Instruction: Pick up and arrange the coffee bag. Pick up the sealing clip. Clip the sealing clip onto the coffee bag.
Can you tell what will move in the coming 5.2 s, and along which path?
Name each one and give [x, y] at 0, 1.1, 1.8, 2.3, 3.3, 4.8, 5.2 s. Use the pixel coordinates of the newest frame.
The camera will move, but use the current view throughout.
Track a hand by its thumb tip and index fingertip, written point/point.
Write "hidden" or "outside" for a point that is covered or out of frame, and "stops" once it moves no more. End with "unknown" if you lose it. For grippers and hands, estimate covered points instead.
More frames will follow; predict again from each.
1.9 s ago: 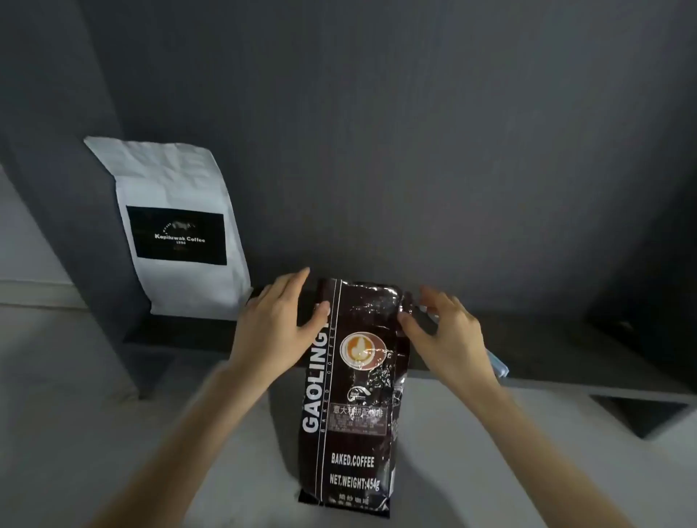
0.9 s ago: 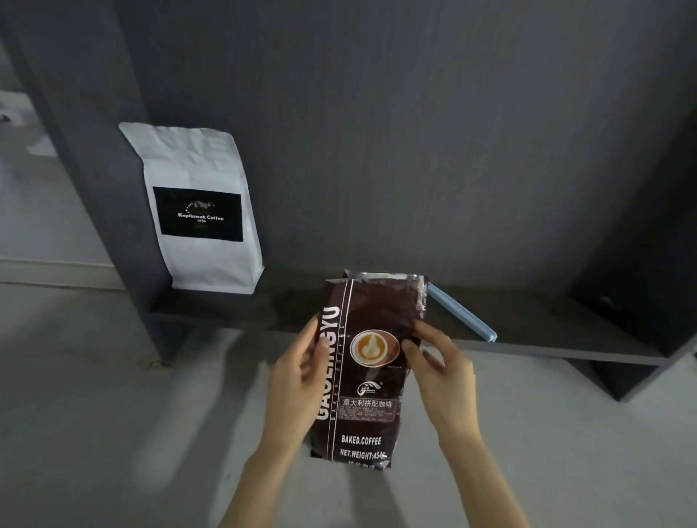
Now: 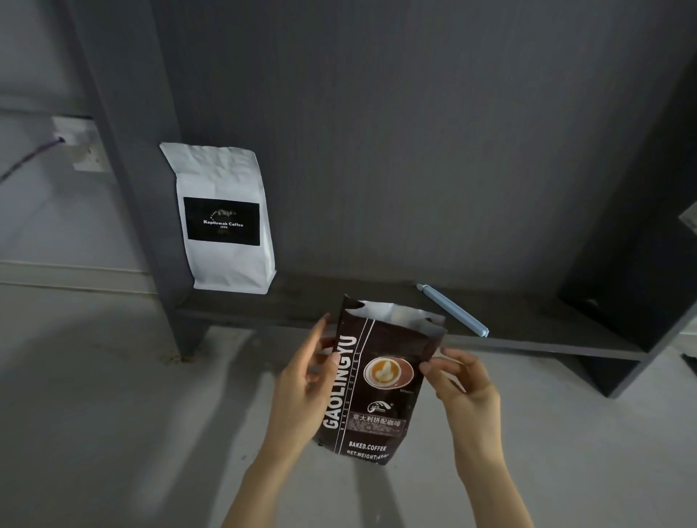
dark brown coffee bag: [377, 383] [371, 409] [372, 406] [371, 405] [366, 389] [373, 410] [375, 411]
light blue sealing clip: [453, 309] [453, 309] [453, 309] [453, 309] [453, 308] [405, 369] [403, 376]
left hand: [338, 352]/[334, 317] [329, 353]/[351, 360] [343, 389]/[348, 360] [340, 376]/[337, 366] [344, 359]/[345, 349] [343, 356]/[355, 352] [335, 353]/[353, 359]
right hand: [421, 365]/[432, 355] [443, 351]/[424, 345] [407, 388]/[408, 364] [408, 379]/[409, 376] [459, 323]/[469, 303] [436, 387]/[426, 377] [419, 395]/[417, 378]

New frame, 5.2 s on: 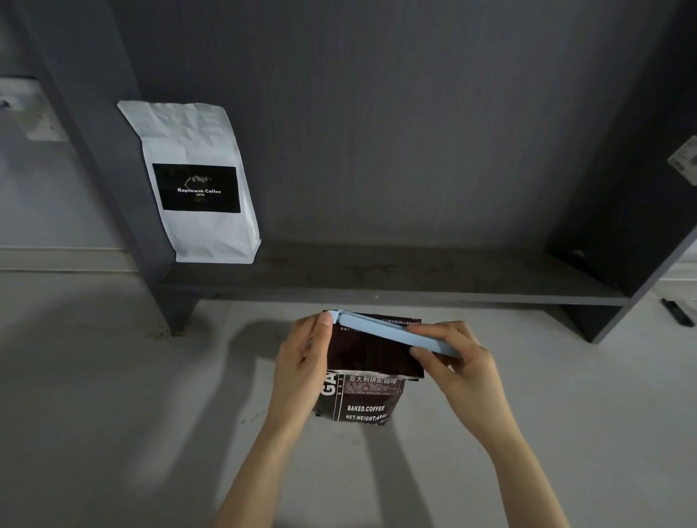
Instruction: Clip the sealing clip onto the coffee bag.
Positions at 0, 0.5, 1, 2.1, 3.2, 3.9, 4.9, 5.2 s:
light blue sealing clip: [394, 332] [391, 336] [396, 341] [378, 324] [365, 327] [363, 331] stops
left hand: [324, 315]/[343, 319] [323, 314]/[343, 320] [325, 310]/[344, 312] [332, 353]/[330, 325] [333, 349]/[335, 328] [333, 336]/[336, 312] [333, 333]/[339, 322] [333, 333]/[337, 325]
right hand: [410, 350]/[407, 333] [412, 353]/[408, 337] [430, 363]/[425, 348] [415, 335]/[416, 313] [401, 335]/[402, 322] [401, 339]/[402, 328] stops

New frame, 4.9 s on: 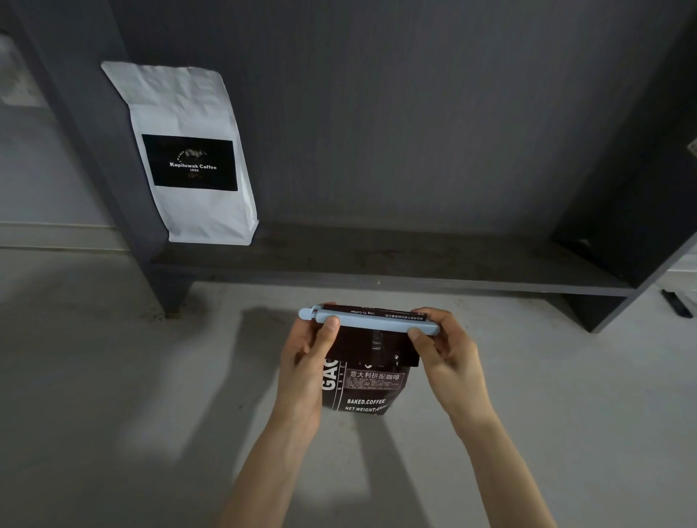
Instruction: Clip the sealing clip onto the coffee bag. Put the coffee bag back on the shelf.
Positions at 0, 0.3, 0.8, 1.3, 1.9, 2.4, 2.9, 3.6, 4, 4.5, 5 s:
dark brown coffee bag: [367, 360] [366, 361] [360, 365] [357, 366] [358, 367] [361, 369] [358, 365] [362, 358] [364, 360] [345, 291] [303, 192]
light blue sealing clip: [370, 321] [370, 323] [359, 319] [363, 318] [366, 320] [365, 321] [365, 318] [365, 313] [366, 315] [345, 235] [300, 140]
left hand: [337, 320]/[343, 309] [337, 320]/[340, 312] [338, 320]/[340, 312] [334, 326]/[338, 315] [334, 325]/[342, 313] [328, 323]/[340, 314] [329, 321]/[341, 311] [331, 342]/[337, 318] [327, 350]/[334, 335] [307, 271]/[310, 256] [269, 173]/[265, 156]
right hand: [409, 329]/[410, 318] [408, 331]/[410, 321] [340, 313]/[343, 282] [337, 313]/[328, 301] [338, 315]/[331, 303] [329, 318]/[329, 304] [329, 316]/[331, 296] [401, 343]/[397, 326] [400, 338]/[400, 338] [381, 258]/[382, 260] [336, 165]/[334, 162]

